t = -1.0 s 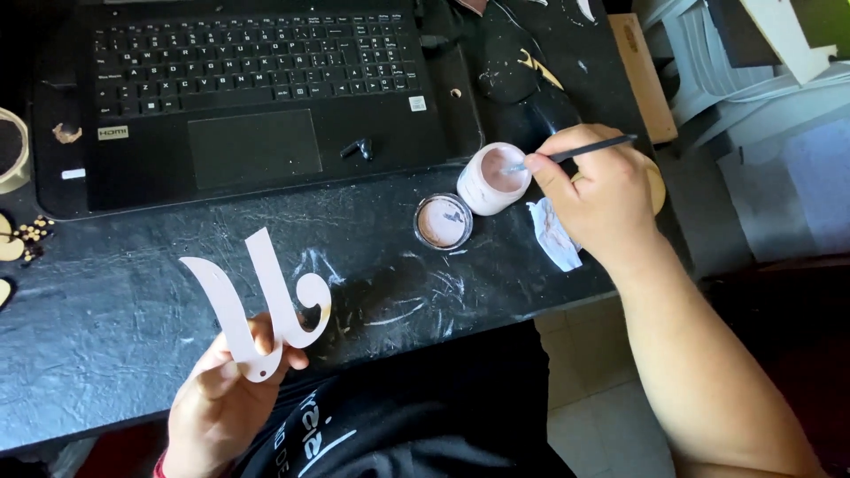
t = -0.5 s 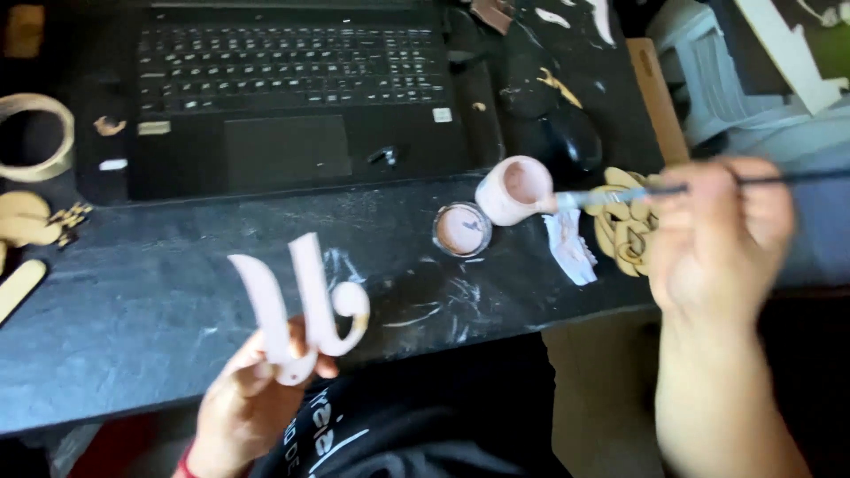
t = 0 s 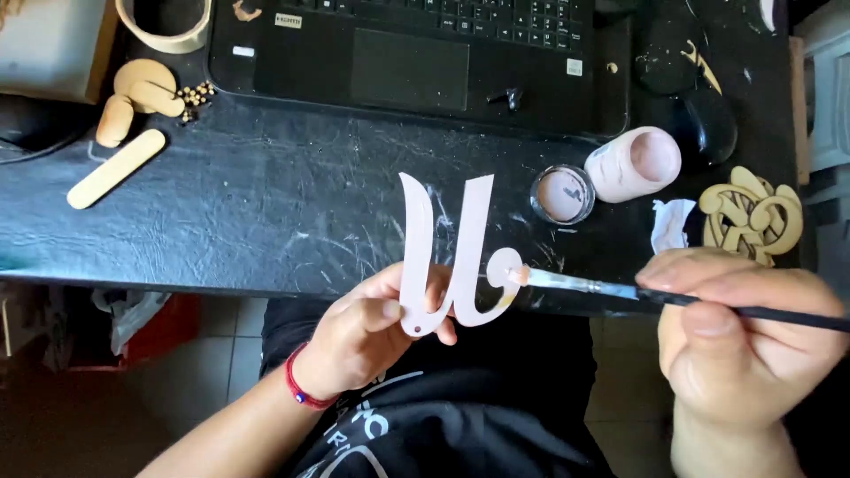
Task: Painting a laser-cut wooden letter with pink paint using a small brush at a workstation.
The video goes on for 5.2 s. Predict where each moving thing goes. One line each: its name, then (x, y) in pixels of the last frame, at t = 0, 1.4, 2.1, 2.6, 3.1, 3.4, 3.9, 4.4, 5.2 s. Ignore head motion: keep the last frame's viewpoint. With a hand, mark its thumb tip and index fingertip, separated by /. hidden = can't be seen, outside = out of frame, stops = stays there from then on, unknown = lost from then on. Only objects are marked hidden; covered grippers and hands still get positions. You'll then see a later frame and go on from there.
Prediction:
small black-handled paintbrush: (675, 299) (650, 318) (652, 319) (681, 318) (662, 334) (691, 321) (663, 317) (673, 342) (608, 386)
left hand: (400, 316)/(433, 312) (392, 314)/(432, 317) (377, 317)/(430, 322) (373, 316)/(425, 319) (390, 320)/(431, 321) (374, 315)/(428, 321) (382, 322)/(432, 327) (384, 327)/(428, 326) (380, 314)/(425, 317)
right hand: (698, 304)/(706, 285) (664, 320)/(682, 305) (657, 321)/(676, 301) (712, 328)/(721, 312) (662, 340)/(681, 327) (718, 333)/(733, 316) (668, 323)/(698, 301) (683, 351)/(710, 326) (600, 422)/(630, 398)

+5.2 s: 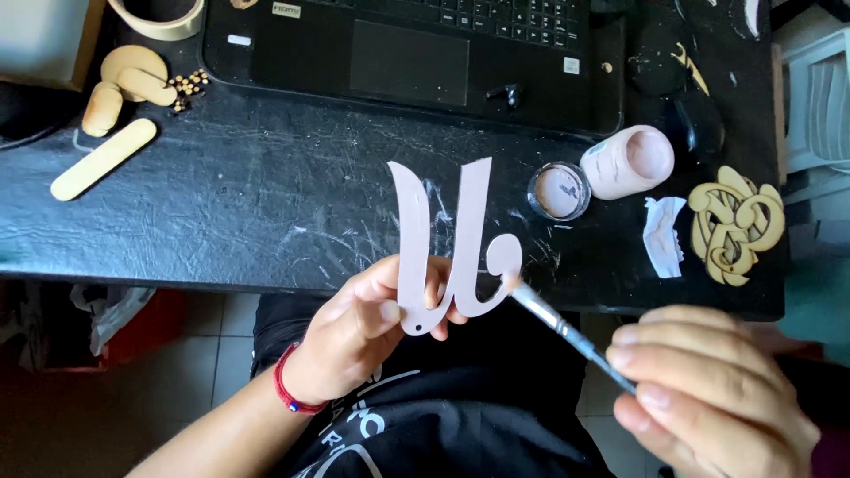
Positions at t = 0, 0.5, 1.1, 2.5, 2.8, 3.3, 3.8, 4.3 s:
pink wooden script letter: (466, 247) (460, 240) (462, 250) (468, 272) (464, 271) (458, 274) (454, 274) (449, 279)
small black-handled paintbrush: (616, 374) (594, 406) (669, 364) (680, 309) (668, 324) (659, 302) (669, 266) (682, 232)
left hand: (393, 304)/(434, 307) (390, 306)/(430, 305) (390, 310)/(431, 311) (386, 328)/(428, 332) (379, 326)/(426, 331) (377, 330)/(423, 332) (366, 333)/(416, 337) (356, 333)/(416, 339)
right hand: (609, 410)/(640, 385) (596, 451)/(627, 422) (684, 396)/(722, 377) (693, 315)/(737, 297) (677, 331)/(706, 309) (674, 308)/(704, 282) (702, 275)/(737, 252) (741, 218)/(687, 208)

